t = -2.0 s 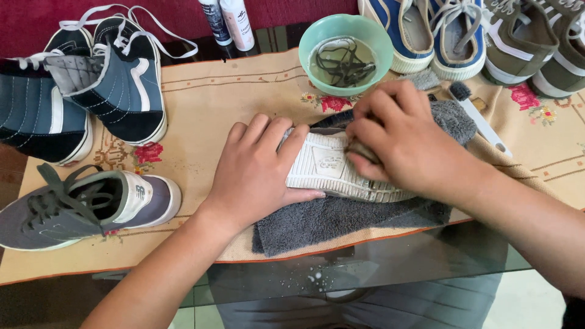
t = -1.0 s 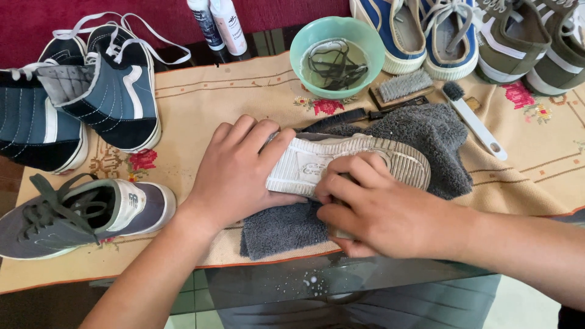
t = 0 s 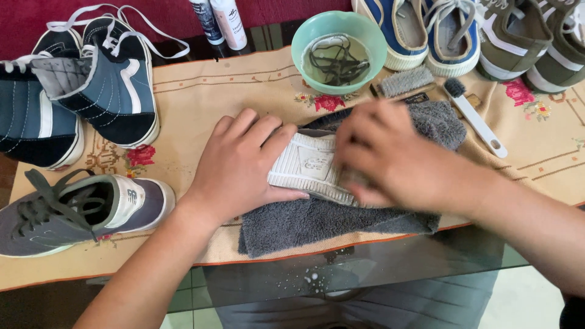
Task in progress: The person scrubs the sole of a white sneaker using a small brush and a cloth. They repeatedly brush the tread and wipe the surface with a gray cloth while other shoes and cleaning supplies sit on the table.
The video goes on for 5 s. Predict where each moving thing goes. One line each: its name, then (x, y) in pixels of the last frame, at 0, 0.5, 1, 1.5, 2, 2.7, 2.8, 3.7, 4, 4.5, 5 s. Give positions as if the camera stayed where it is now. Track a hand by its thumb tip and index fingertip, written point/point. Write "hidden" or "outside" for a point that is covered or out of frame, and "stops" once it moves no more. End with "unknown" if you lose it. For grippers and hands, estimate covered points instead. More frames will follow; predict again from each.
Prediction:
sneaker with white sole: (325, 167) (334, 166) (331, 168) (336, 169) (329, 168) (338, 170) (337, 169) (336, 172) (335, 168) (338, 165) (340, 172)
wooden block scrub brush: (353, 172) (343, 215) (355, 160) (370, 133) (355, 164) (402, 88) (391, 107) (361, 136) (330, 200) (326, 226) (427, 94)
left hand: (304, 200)/(290, 131) (304, 199)/(291, 131) (308, 201)/(291, 133) (310, 201)/(291, 135) (308, 200)/(291, 133) (312, 204)/(290, 134) (315, 205)/(291, 133) (318, 208)/(291, 135) (312, 204)/(291, 136) (312, 199)/(291, 134) (315, 207)/(290, 135)
right hand: (341, 188)/(342, 164) (333, 218)/(333, 196) (336, 179)/(338, 157) (342, 147)/(347, 128) (336, 173)/(344, 152) (406, 83)/(391, 84) (384, 113)/(374, 93) (341, 147)/(349, 125) (320, 197)/(323, 175) (315, 224)/(318, 205) (419, 60)/(418, 59)

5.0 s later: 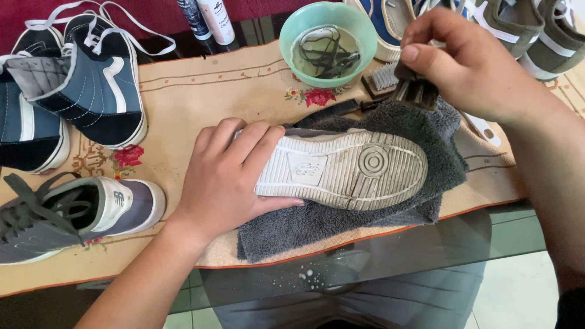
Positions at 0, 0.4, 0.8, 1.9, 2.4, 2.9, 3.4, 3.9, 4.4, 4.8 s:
wooden block scrub brush: (417, 85) (423, 112) hidden hidden (413, 85) stops
thin black long-handled brush: (356, 105) (356, 105) (355, 105) (364, 141) (350, 172) (358, 143) (360, 123) (342, 169) (354, 120) (342, 135)
right hand: (408, 51)/(408, 50) (391, 106)/(424, 114) (376, 108)/(361, 104) (358, 101)/(394, 106) (340, 130)/(378, 131) (348, 107)/(385, 110) (353, 87)/(390, 94) (328, 126)/(367, 127) (346, 86)/(381, 92) (329, 102)/(369, 108)

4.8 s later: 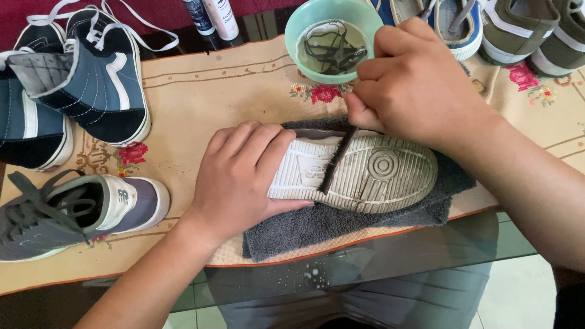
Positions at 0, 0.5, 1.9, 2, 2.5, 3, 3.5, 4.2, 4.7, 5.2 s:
sneaker with white sole: (338, 171) (321, 170) (320, 171) (318, 170) (336, 172) (328, 170) (338, 172) (338, 170) (330, 170) (338, 171)
thin black long-handled brush: (350, 133) (319, 193) (317, 186) (315, 192) (326, 150) (313, 197) (335, 153) (340, 151) (330, 192) (343, 154)
left hand: (315, 204)/(288, 134) (309, 203)/(289, 133) (304, 199)/(291, 132) (300, 201)/(290, 132) (317, 190)/(292, 132) (305, 191)/(292, 132) (308, 203)/(291, 133) stops
right hand: (336, 99)/(377, 105) (304, 156)/(342, 155) (309, 142)/(349, 146) (302, 152)/(342, 154) (310, 119)/(354, 125) (299, 159)/(335, 159) (321, 121)/(360, 126) (333, 115)/(372, 126) (318, 155)/(356, 156) (328, 123)/(370, 128)

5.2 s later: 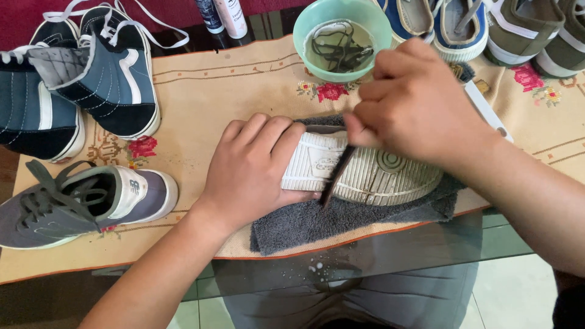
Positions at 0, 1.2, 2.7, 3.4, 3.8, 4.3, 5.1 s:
thin black long-handled brush: (349, 151) (362, 141) (376, 120) (367, 124) (354, 152) (360, 132) (364, 113)
right hand: (335, 120)/(376, 125) (355, 101)/(397, 109) (367, 83)/(405, 94) (356, 92)/(391, 96) (346, 112)/(382, 115) (344, 108)/(385, 104) (352, 86)/(389, 85)

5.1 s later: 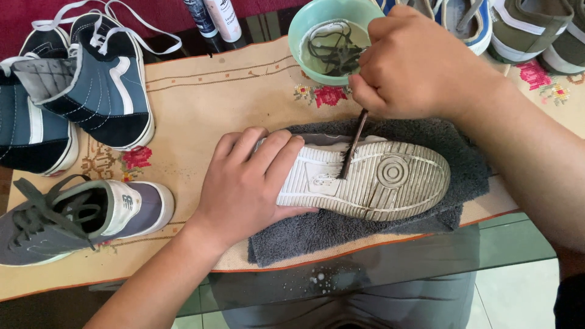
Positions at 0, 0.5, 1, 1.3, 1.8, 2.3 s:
thin black long-handled brush: (362, 120) (348, 184) (367, 125) (356, 171) (388, 130) (369, 136)
right hand: (349, 93)/(387, 90) (332, 143)/(370, 142) (353, 93)/(394, 95) (333, 156)/(371, 132) (366, 104)/(415, 98) (334, 125)/(396, 104)

